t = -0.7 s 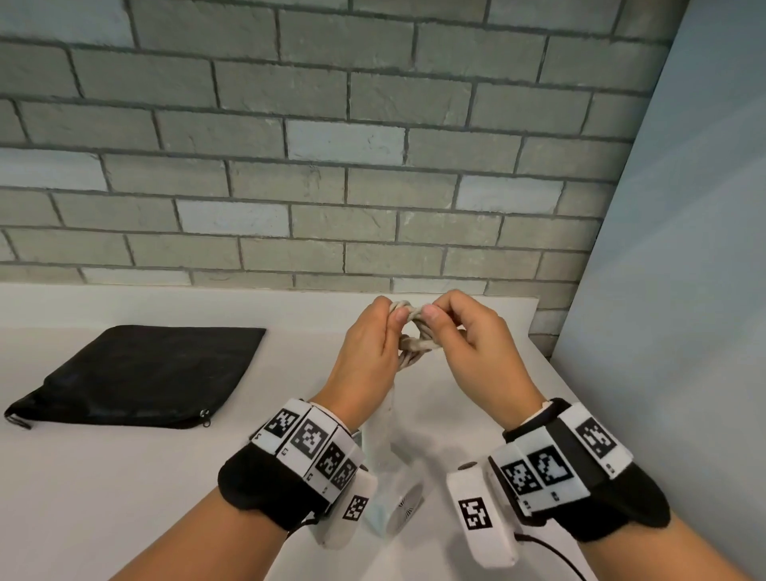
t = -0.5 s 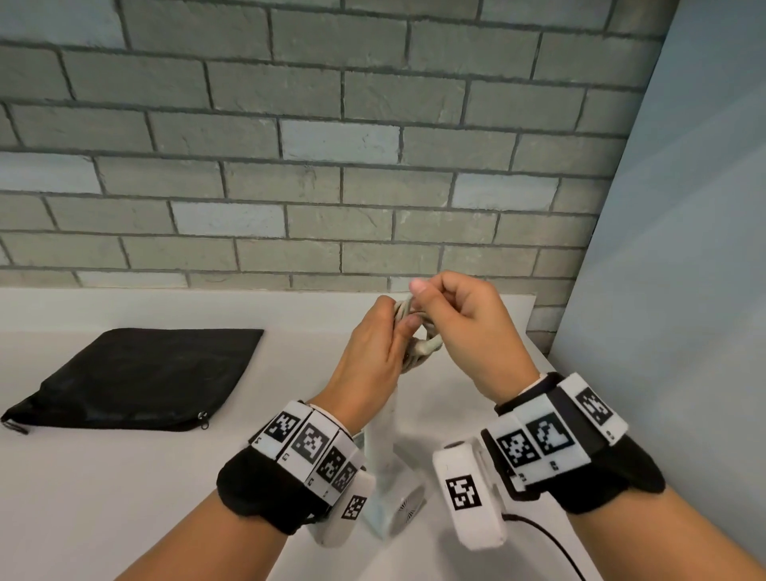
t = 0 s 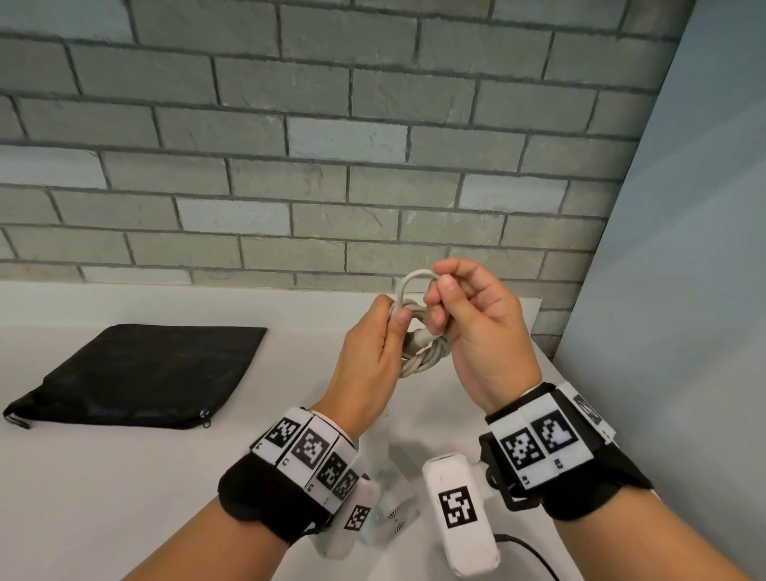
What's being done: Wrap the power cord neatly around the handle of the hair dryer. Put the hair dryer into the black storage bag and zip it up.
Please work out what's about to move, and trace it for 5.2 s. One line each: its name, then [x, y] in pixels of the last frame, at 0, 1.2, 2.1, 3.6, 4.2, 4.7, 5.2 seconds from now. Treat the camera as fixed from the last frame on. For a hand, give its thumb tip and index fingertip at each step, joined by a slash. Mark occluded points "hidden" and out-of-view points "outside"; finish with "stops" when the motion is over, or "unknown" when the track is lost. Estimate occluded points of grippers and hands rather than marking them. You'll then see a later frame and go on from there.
white hair dryer with power cord: [383, 461] [378, 455] [377, 458] [353, 469] [320, 472] stops
black zippered storage bag: [150, 375] [150, 375] [150, 375] [150, 375] [135, 371] [156, 399] [229, 420]
left hand: [406, 306]/[406, 327] [415, 313]/[410, 340] [367, 287]/[376, 318] [286, 456]/[286, 464] [182, 424]/[188, 401] [265, 395]/[268, 385] [164, 422]/[194, 398]
right hand: [442, 277]/[432, 262] [469, 295]/[451, 304] [465, 362]/[460, 342] [364, 482]/[340, 454] [318, 434]/[305, 419] [267, 400]/[275, 370] [341, 379]/[334, 385]

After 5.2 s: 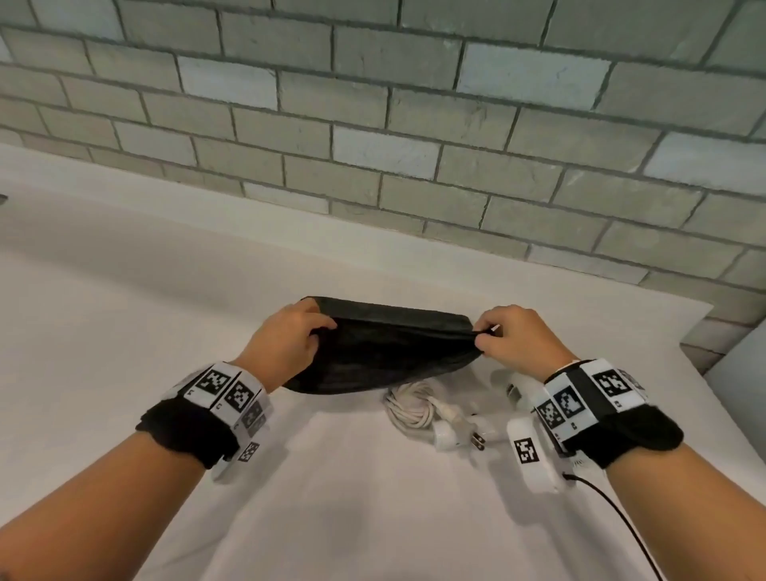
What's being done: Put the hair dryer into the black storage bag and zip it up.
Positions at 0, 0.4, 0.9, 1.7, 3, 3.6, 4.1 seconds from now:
white hair dryer with power cord: [488, 419] [488, 419] [515, 428] [361, 433] [444, 436] hidden hidden
black zippered storage bag: [381, 346] [341, 333] [335, 339] [381, 409] [405, 408] [440, 416] [442, 416]
left hand: [314, 332]/[338, 318] [294, 347]/[294, 283] [296, 371]/[320, 306] [293, 410]/[317, 327] [332, 434]/[306, 435] [534, 483]/[490, 489] [500, 478]/[488, 489]
right hand: [480, 336]/[471, 340] [439, 421]/[427, 369] [446, 433]/[411, 405] [358, 469]/[304, 423] [495, 420]/[512, 445] [509, 452]/[520, 463] [505, 461]/[513, 469]

